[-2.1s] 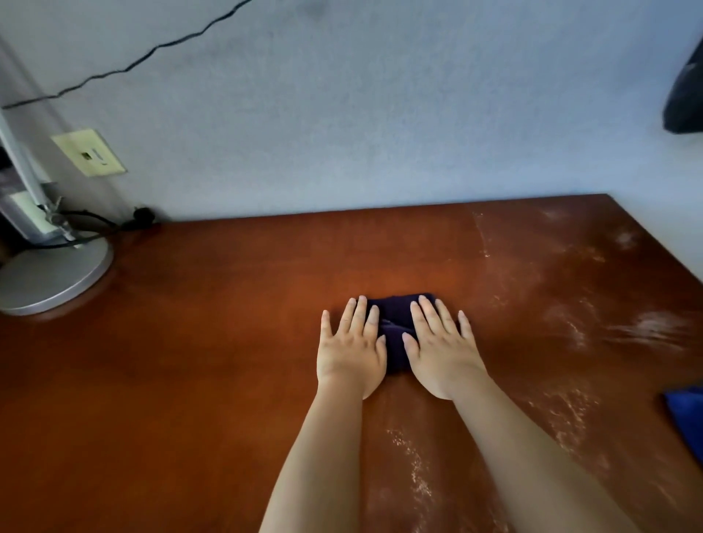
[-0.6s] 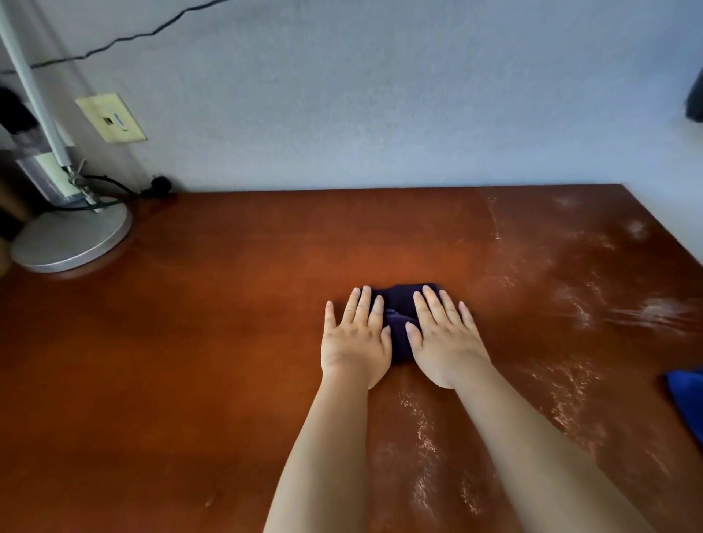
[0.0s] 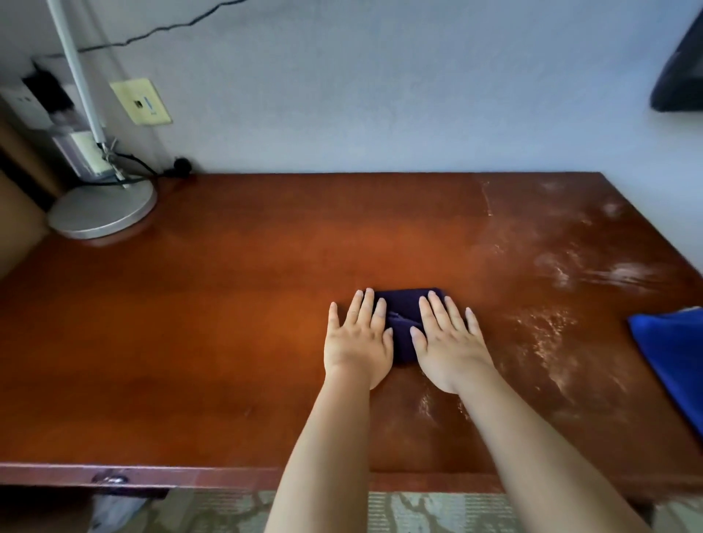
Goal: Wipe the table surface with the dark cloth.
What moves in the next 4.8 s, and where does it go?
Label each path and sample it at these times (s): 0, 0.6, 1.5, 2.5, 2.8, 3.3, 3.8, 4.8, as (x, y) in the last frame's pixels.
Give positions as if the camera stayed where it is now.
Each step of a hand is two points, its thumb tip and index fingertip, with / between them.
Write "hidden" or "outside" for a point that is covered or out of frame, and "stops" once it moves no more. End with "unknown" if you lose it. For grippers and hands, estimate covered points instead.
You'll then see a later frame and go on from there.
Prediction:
dark purple folded cloth: (403, 325) (402, 343) (393, 373) (372, 350) (345, 364) (295, 359) (257, 365) (342, 423)
left hand: (388, 324)/(379, 292) (387, 342)/(380, 306) (377, 374)/(370, 333) (357, 347)/(354, 310) (329, 362)/(328, 323) (274, 356)/(279, 318) (234, 367)/(235, 329) (320, 426)/(306, 378)
right hand: (415, 323)/(425, 291) (414, 339)/(424, 305) (405, 371)/(417, 333) (384, 345)/(399, 312) (356, 362)/(374, 325) (303, 356)/(323, 319) (266, 360)/(282, 322) unknown

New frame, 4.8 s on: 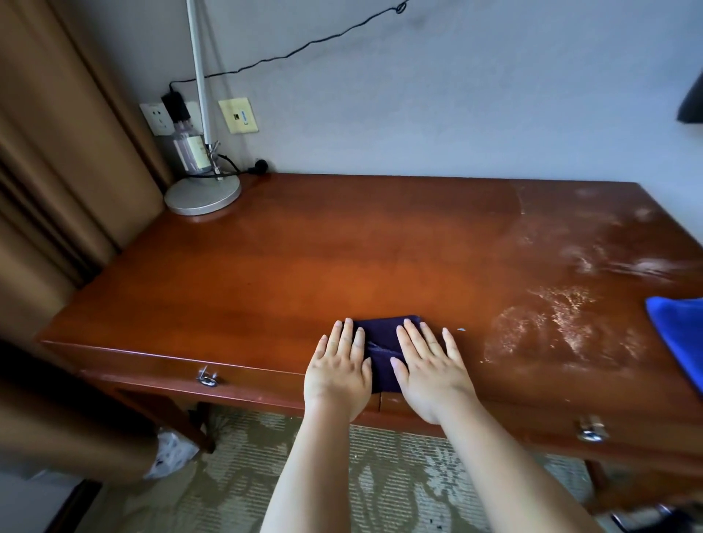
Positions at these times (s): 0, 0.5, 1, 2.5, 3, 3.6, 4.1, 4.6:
dark purple folded cloth: (383, 353) (444, 345) (472, 357) (499, 343) (495, 341) (500, 321) (531, 361) (531, 360)
left hand: (367, 351)/(357, 319) (428, 343)/(417, 310) (458, 354)/(448, 319) (480, 351)/(474, 319) (471, 369)/(476, 336) (483, 332)/(477, 331) (510, 385)/(498, 369) (530, 345)/(505, 309)

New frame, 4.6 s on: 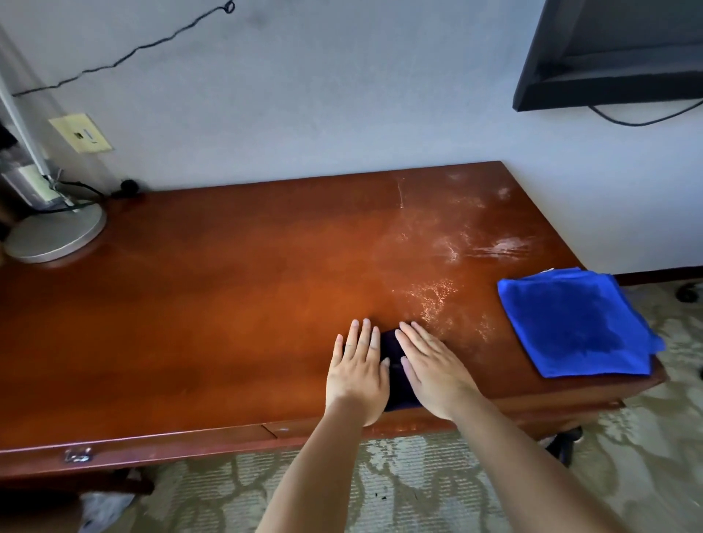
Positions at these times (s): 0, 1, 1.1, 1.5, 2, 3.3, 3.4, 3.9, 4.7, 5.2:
dark purple folded cloth: (394, 368) (395, 321) (394, 332) (395, 323) (396, 310) (418, 316) (422, 327) (452, 365) (440, 318) (471, 365)
left hand: (386, 358)/(375, 319) (385, 316)/(381, 288) (384, 326)/(378, 296) (388, 316)/(381, 287) (386, 303)/(380, 276) (410, 312)/(397, 282) (412, 325)/(398, 294) (451, 370)/(424, 325) (431, 314)/(417, 284) (471, 370)/(443, 326)

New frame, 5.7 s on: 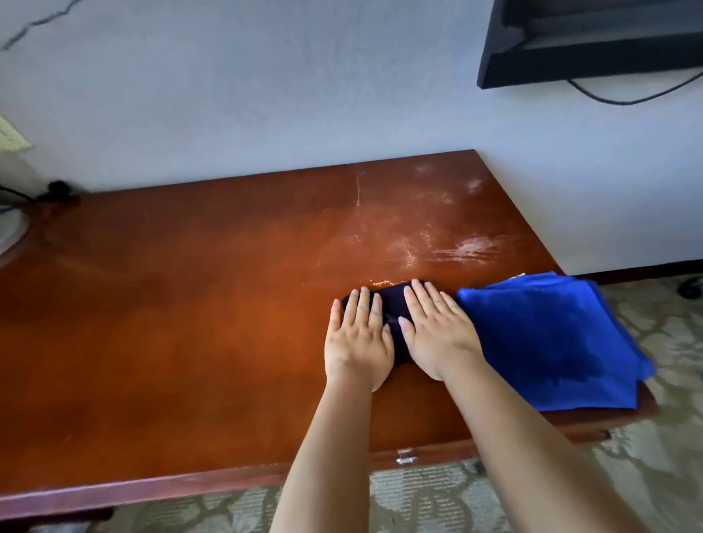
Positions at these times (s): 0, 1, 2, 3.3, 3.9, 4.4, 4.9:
dark purple folded cloth: (394, 323) (385, 376) (357, 251) (354, 245) (354, 251) (345, 335) (340, 300)
left hand: (385, 318)/(374, 285) (375, 371)/(359, 331) (348, 245)/(341, 223) (346, 238)/(338, 217) (345, 245)/(335, 225) (334, 332)/(319, 300) (330, 295)/(318, 267)
right hand: (400, 311)/(408, 277) (398, 377)/(401, 324) (363, 243)/(370, 220) (361, 236)/(368, 213) (361, 242)/(369, 219) (353, 325)/(359, 291) (347, 290)/(351, 260)

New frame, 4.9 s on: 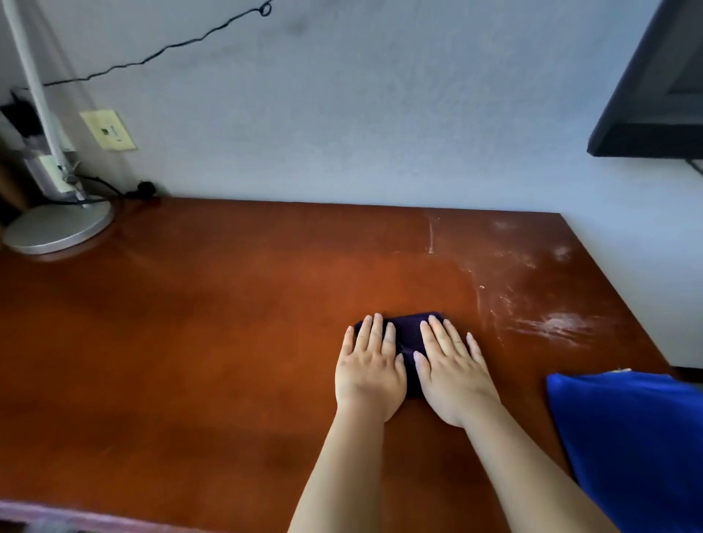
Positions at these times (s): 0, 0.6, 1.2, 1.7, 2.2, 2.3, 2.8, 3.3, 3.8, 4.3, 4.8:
dark purple folded cloth: (408, 355) (424, 273) (432, 232) (434, 229) (434, 251) (434, 249) (444, 222) (450, 240) (453, 256) (459, 225) (474, 233)
left hand: (399, 347)/(387, 313) (419, 265)/(414, 243) (426, 225)/(420, 209) (428, 221)/(421, 207) (429, 245)/(421, 227) (429, 242)/(423, 225) (438, 214)/(432, 199) (444, 234)/(436, 217) (449, 250)/(442, 231) (454, 219)/(446, 203) (468, 225)/(460, 211)
right hand: (418, 345)/(425, 313) (434, 266)/(442, 246) (440, 225)/(446, 210) (443, 222)/(449, 207) (444, 245)/(451, 228) (444, 242)/(450, 225) (452, 214)/(458, 201) (459, 233)/(466, 218) (463, 250)/(468, 233) (468, 218)/(470, 205) (485, 226)/(489, 212)

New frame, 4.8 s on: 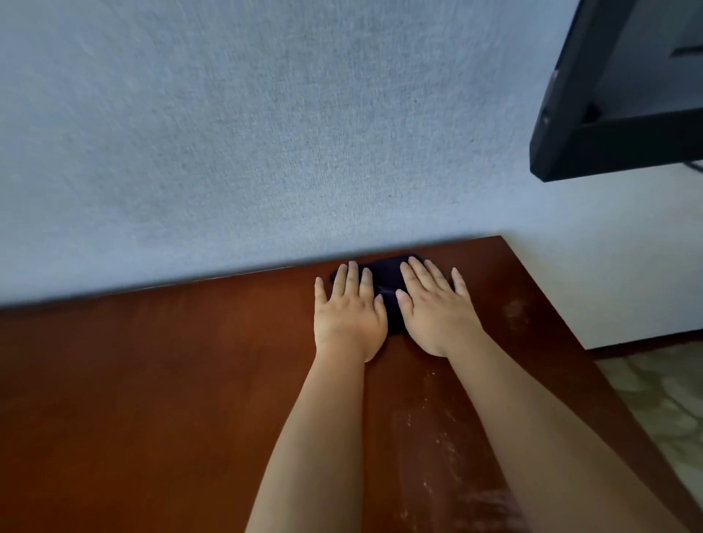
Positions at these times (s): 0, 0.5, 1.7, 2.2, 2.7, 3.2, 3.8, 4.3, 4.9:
dark purple folded cloth: (388, 296) (401, 332) (434, 323) (437, 282) (460, 279) (466, 314) (470, 266) (479, 307) (473, 270)
left hand: (376, 290)/(363, 262) (392, 327)/(378, 291) (425, 320)/(409, 285) (430, 278)/(415, 249) (449, 274)/(436, 246) (458, 310)/(444, 276) (461, 260)/(448, 233) (469, 302)/(456, 270) (464, 267)/(452, 239)
right hand: (401, 287)/(405, 257) (415, 321)/(418, 285) (450, 313)/(453, 280) (451, 272)/(452, 244) (476, 271)/(478, 244) (484, 304)/(484, 272) (483, 255)/(485, 230) (496, 299)/(502, 269) (487, 261)/(490, 235)

